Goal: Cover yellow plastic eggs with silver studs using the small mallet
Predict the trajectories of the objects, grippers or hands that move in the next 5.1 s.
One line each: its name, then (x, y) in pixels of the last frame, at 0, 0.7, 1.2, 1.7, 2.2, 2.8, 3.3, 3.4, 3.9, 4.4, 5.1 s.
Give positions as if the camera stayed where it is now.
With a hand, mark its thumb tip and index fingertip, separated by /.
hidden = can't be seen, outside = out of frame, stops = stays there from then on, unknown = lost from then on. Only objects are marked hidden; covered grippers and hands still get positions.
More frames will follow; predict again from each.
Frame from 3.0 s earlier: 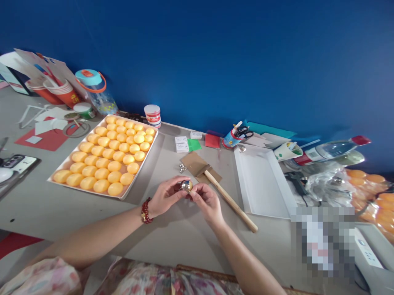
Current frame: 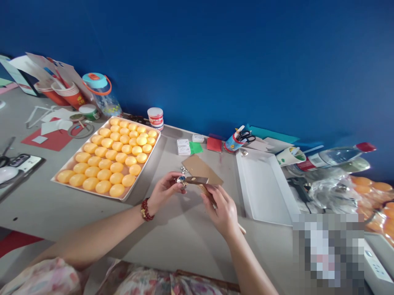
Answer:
yellow egg with silver studs: (182, 181) (181, 182) (181, 182) (181, 182) (181, 181) (184, 185) (187, 188) (189, 190) (189, 199) stops
small wooden-handled mallet: (215, 201) (216, 202) (216, 202) (216, 202) (215, 203) (232, 202) stops
left hand: (183, 184)/(183, 176) (184, 185)/(185, 177) (183, 184)/(185, 177) (184, 185)/(186, 176) (182, 183)/(184, 176) (180, 185)/(187, 178) (182, 187)/(189, 182) (184, 190)/(191, 183) (186, 198)/(194, 184) (188, 198)/(195, 188) (187, 195)/(195, 193)
right hand: (204, 194)/(201, 187) (205, 195)/(200, 187) (204, 195)/(200, 188) (205, 194)/(201, 188) (204, 195)/(200, 188) (216, 186)/(213, 178) (199, 197)/(201, 181) (189, 203)/(194, 183) (185, 206)/(187, 191) stops

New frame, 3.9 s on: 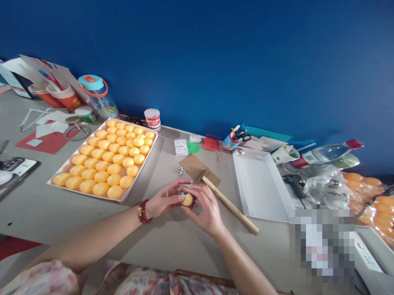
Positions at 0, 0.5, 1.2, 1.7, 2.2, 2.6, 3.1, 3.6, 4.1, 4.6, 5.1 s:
yellow egg with silver studs: (187, 198) (189, 199) (188, 198) (186, 203) (185, 207) (183, 190) (184, 184) (187, 188) stops
left hand: (184, 197)/(192, 183) (186, 198)/(193, 187) (184, 194)/(193, 192) (185, 202)/(192, 197) (182, 204)/(193, 202) (180, 188)/(188, 180) (183, 189)/(187, 176) (186, 194)/(189, 184) stops
right hand: (183, 206)/(185, 190) (184, 204)/(185, 191) (182, 206)/(185, 189) (196, 190)/(189, 181) (182, 174)/(180, 177) (196, 180)/(198, 182) (195, 192)/(196, 191) (191, 196)/(192, 198) stops

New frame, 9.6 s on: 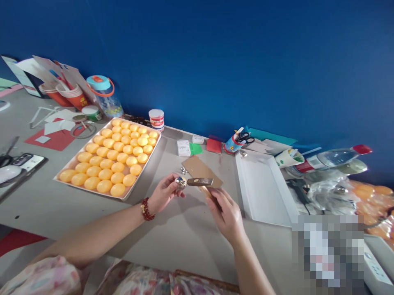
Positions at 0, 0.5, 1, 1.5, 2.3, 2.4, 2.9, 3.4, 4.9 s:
yellow egg with silver studs: (181, 182) (179, 183) (179, 183) (180, 182) (184, 182) (185, 183) (192, 197) (192, 199) (189, 201)
small wooden-handled mallet: (217, 203) (215, 207) (214, 205) (213, 206) (233, 203) stops
left hand: (179, 182)/(179, 182) (180, 182)/(180, 182) (181, 183)/(180, 182) (180, 182)/(180, 182) (182, 185)/(186, 178) (183, 186)/(187, 177) (188, 202)/(195, 182) (188, 200)/(196, 191) (188, 205)/(196, 195)
right hand: (210, 200)/(205, 192) (206, 199)/(200, 190) (204, 199)/(199, 190) (204, 200)/(199, 190) (221, 188)/(218, 178) (221, 188)/(218, 179) (187, 204)/(190, 190) (186, 208)/(192, 190) (187, 207)/(189, 192)

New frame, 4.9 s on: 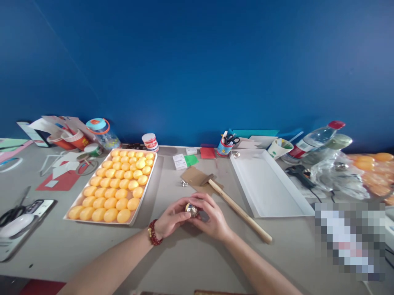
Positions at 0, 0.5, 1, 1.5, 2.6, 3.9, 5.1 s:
yellow egg with silver studs: (191, 211) (191, 208) (192, 211) (172, 194) (171, 202) (181, 199) (192, 205)
left hand: (191, 215)/(197, 203) (190, 208)/(197, 201) (193, 215)/(197, 201) (167, 185)/(177, 190) (168, 191)/(179, 198) (180, 201)/(184, 190) (193, 211)/(196, 199)
right hand: (191, 218)/(189, 202) (193, 215)/(189, 200) (195, 221)/(191, 209) (197, 204)/(190, 196) (189, 192)/(185, 194) (195, 196)/(194, 197) (199, 209)/(201, 212)

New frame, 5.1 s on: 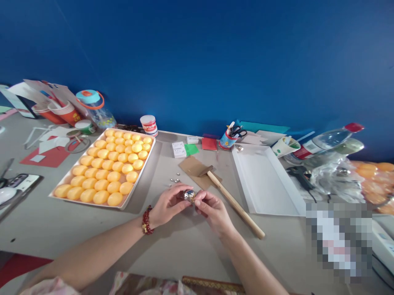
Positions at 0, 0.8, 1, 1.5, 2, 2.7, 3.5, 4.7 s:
left hand: (189, 202)/(194, 190) (190, 203)/(192, 190) (190, 203)/(192, 190) (190, 203)/(192, 191) (189, 204)/(193, 195) (189, 204)/(194, 198) (189, 204)/(193, 200) (183, 200)/(189, 193)
right hand: (196, 201)/(197, 203) (196, 198)/(196, 202) (196, 199)/(195, 202) (196, 199)/(196, 203) (196, 199)/(196, 203) (196, 199)/(196, 203) (195, 199)/(196, 204) (217, 188)/(216, 182)

